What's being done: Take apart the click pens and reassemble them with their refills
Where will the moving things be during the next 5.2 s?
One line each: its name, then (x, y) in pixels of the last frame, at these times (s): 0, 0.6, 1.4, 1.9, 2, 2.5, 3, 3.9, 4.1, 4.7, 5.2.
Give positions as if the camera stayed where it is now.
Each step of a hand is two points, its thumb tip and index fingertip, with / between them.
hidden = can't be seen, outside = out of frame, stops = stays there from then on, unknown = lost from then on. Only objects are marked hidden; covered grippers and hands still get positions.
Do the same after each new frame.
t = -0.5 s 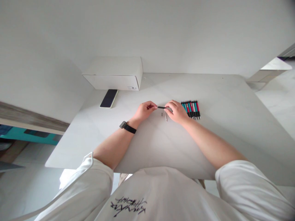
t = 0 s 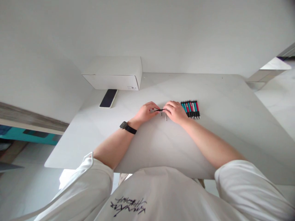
black pen grip section: (159, 110) (155, 105) (159, 108) (158, 106) (157, 106) (156, 105) (156, 105) (158, 107) (158, 107) (159, 108) (162, 121)
white ink refill: (166, 116) (166, 116) (166, 116) (167, 118) (166, 120) (159, 126) (167, 102) (168, 102) (168, 103) (165, 105) (169, 122)
left hand: (160, 112)/(160, 109) (155, 106)/(156, 105) (158, 110)/(159, 109) (157, 108)/(158, 107) (156, 107)/(157, 106) (155, 106)/(156, 105) (155, 106)/(156, 106) (156, 108)/(157, 107) (157, 108)/(158, 107) (157, 109)/(158, 108) (161, 120)/(161, 120)
right hand: (164, 111)/(163, 110) (162, 113)/(163, 113) (165, 106)/(163, 107) (164, 115)/(164, 114) (163, 117)/(163, 117) (166, 124)/(161, 125) (168, 103)/(167, 103) (170, 100)/(169, 102) (168, 103)/(166, 104) (172, 104)/(174, 105) (174, 105)/(176, 109)

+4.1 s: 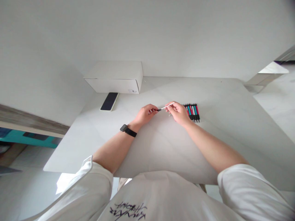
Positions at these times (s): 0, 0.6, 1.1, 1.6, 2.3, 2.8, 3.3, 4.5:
black pen grip section: (158, 110) (159, 111) (162, 124) stops
pink pen barrel: (174, 117) (174, 117) (174, 117) (174, 117) (173, 113) (173, 113) (164, 113) (161, 110)
white ink refill: (168, 106) (165, 108) (169, 125) stops
small white click mechanism piece: (169, 115) (169, 115) (169, 115) (169, 115) (169, 115) (169, 115) hidden (168, 107)
left hand: (157, 111)/(158, 110) (157, 113)/(158, 111) (161, 123)/(161, 123) (160, 117)/(161, 117) (159, 116)/(161, 114) (161, 119)/(162, 117) (160, 115)/(160, 114) (157, 113)/(159, 112)
right hand: (167, 106)/(165, 107) (172, 107)/(174, 108) (173, 108)/(176, 112) (176, 108)/(175, 102) (173, 114)/(173, 109) (174, 113)/(172, 108) (163, 115)/(160, 113) (169, 108)/(168, 108)

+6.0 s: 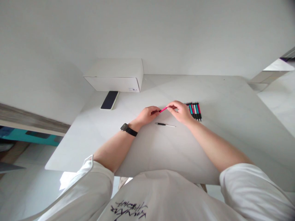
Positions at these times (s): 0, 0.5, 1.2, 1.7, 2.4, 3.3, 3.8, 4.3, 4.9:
black pen grip section: (161, 124) (161, 124) (156, 107) (157, 108) (160, 111) (159, 110) (160, 109) stops
pink pen barrel: (164, 109) (170, 105) (174, 104) (170, 106) (167, 112) (167, 110) stops
white ink refill: (170, 126) (170, 126) (165, 104) (164, 106) hidden hidden hidden hidden hidden
left hand: (158, 113)/(161, 113) (163, 120)/(163, 113) (156, 108)/(156, 107) (156, 109)/(157, 108) (159, 111)/(160, 112) (159, 112)/(159, 108) (157, 110)/(157, 110) (158, 111)/(158, 114) (158, 110)/(158, 114)
right hand: (168, 108)/(167, 108) (171, 105)/(171, 104) (173, 104)/(170, 103) (171, 107)/(167, 105) (167, 113)/(163, 111) stops

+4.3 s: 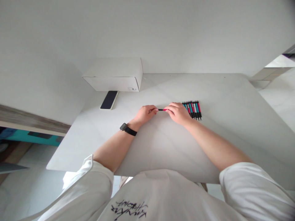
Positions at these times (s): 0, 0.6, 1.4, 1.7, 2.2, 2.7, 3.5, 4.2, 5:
black pen grip section: (161, 110) (161, 109) (161, 109) (161, 110) (160, 110) (161, 111) (160, 111) (160, 111) (203, 98)
pink pen barrel: (167, 110) (167, 108) (168, 109) (168, 109) (167, 111) (167, 111) (166, 111) (166, 111) (203, 89)
right hand: (167, 111)/(164, 111) (167, 109)/(165, 109) (167, 110)/(165, 110) (167, 110)/(165, 110) (166, 110)/(164, 111) (166, 111)/(164, 111) (165, 112)/(163, 112) (166, 113)/(164, 111) (202, 86)/(202, 85)

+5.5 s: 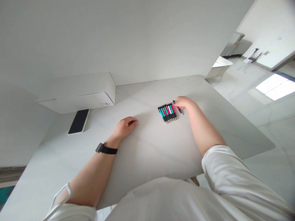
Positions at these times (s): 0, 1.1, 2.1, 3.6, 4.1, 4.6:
left hand: (137, 122)/(138, 122) (137, 123)/(138, 123) (137, 122)/(140, 122) (148, 106)/(144, 108) (150, 104)/(150, 104) (165, 114)/(162, 107)
right hand: (175, 108)/(177, 108) (164, 101)/(165, 102) (147, 121)/(148, 125) (169, 93)/(167, 94) (168, 106)/(172, 106) (166, 111)/(168, 109)

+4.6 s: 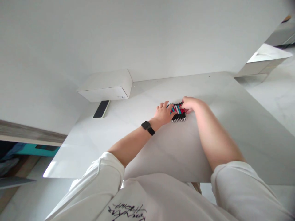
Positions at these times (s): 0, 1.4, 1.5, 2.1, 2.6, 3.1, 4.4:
bunch of colored click pens: (178, 112) (135, 118) (137, 117) (141, 116) (141, 116) (135, 118) (138, 119)
left hand: (175, 113)/(173, 105) (140, 116)/(140, 107) (143, 116)/(142, 108) (146, 118)/(142, 108) (145, 119)/(144, 109) (137, 107)/(139, 108) (140, 113)/(139, 106)
right hand: (177, 110)/(180, 108) (141, 114)/(140, 109) (144, 113)/(143, 108) (146, 112)/(146, 108) (146, 110)/(147, 107) (136, 111)/(139, 105) (144, 115)/(146, 110)

